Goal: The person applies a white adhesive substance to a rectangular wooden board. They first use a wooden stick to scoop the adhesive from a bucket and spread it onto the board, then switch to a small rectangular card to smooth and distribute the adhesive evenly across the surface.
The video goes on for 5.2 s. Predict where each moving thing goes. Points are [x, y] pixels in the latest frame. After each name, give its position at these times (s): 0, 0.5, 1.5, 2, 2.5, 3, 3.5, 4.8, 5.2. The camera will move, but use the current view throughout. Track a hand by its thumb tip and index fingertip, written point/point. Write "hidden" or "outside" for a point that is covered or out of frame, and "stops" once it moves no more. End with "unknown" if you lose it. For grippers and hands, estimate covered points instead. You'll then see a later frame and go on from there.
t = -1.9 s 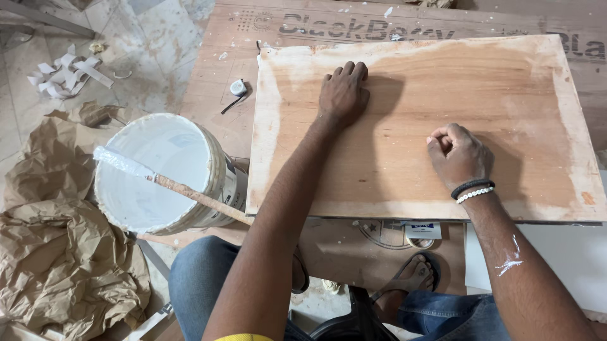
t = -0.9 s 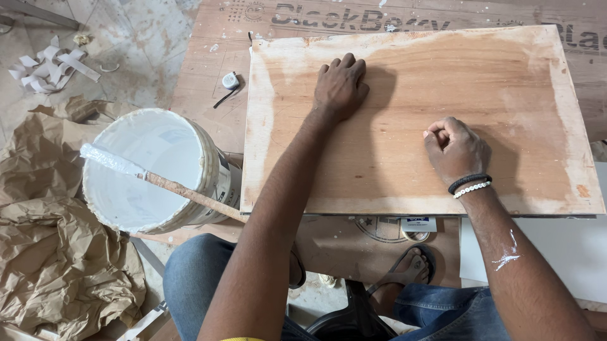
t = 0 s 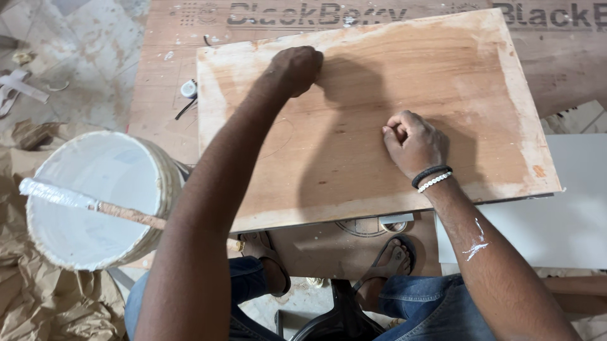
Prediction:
left hand: [311, 67]/[312, 72] [309, 75]/[302, 69] [314, 67]/[316, 71] [315, 72]/[318, 69] [311, 75]/[316, 74] [309, 81]/[311, 77] [313, 80]/[315, 78] stops

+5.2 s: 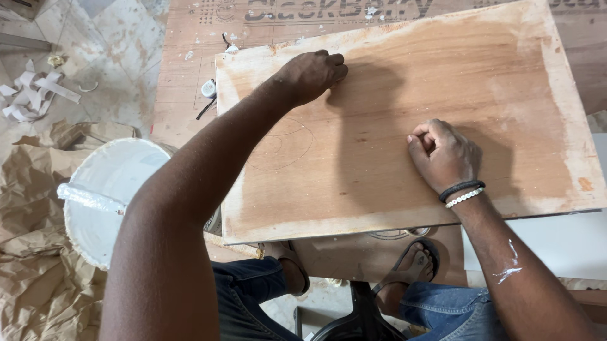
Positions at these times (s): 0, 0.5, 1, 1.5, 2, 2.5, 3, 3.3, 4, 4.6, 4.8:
left hand: [328, 78]/[330, 76] [336, 79]/[336, 73] [329, 90]/[322, 84] [389, 292]/[388, 282] outside/[569, 326] [532, 210]/[521, 191] [490, 298]/[522, 275] outside/[434, 259] outside/[419, 305] [285, 161]/[244, 126] [252, 139]/[240, 136]
right hand: [412, 138]/[418, 137] [411, 136]/[419, 136] [413, 135]/[420, 133] [410, 134]/[419, 135] [413, 123]/[412, 130] [377, 169]/[379, 167] [395, 156]/[394, 158] [421, 209]/[386, 185] [372, 112]/[370, 114] [362, 67]/[362, 71] [363, 65]/[364, 70]

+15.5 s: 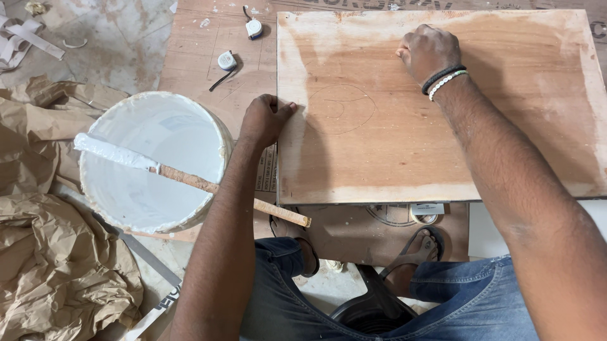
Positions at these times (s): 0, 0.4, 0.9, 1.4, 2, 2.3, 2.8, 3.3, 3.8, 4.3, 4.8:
right hand: [398, 52]/[407, 49] [396, 54]/[405, 52] [396, 53]/[406, 50] [395, 55]/[405, 52] [394, 51]/[402, 51] [394, 54]/[401, 56] [397, 52]/[405, 51] [407, 57]/[401, 57] stops

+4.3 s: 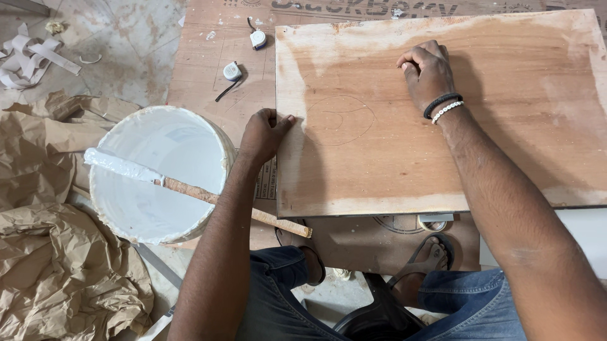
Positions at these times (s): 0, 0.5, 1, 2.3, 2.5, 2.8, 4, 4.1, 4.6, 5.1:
left hand: [292, 117]/[281, 124] [292, 117]/[280, 124] [291, 118]/[280, 125] [294, 120]/[272, 111] [336, 118]/[327, 108] [409, 89]/[383, 56] [379, 66]/[374, 66] [377, 61]/[372, 65] [382, 65]/[377, 66] [379, 75]/[376, 76]
right hand: [408, 66]/[402, 68] [406, 66]/[402, 65] [405, 68]/[401, 71] [404, 92]/[403, 73] [418, 187]/[412, 159] [433, 193]/[426, 171] [462, 171]/[456, 156] [463, 171]/[456, 155] [457, 161]/[451, 153] [459, 161]/[454, 155]

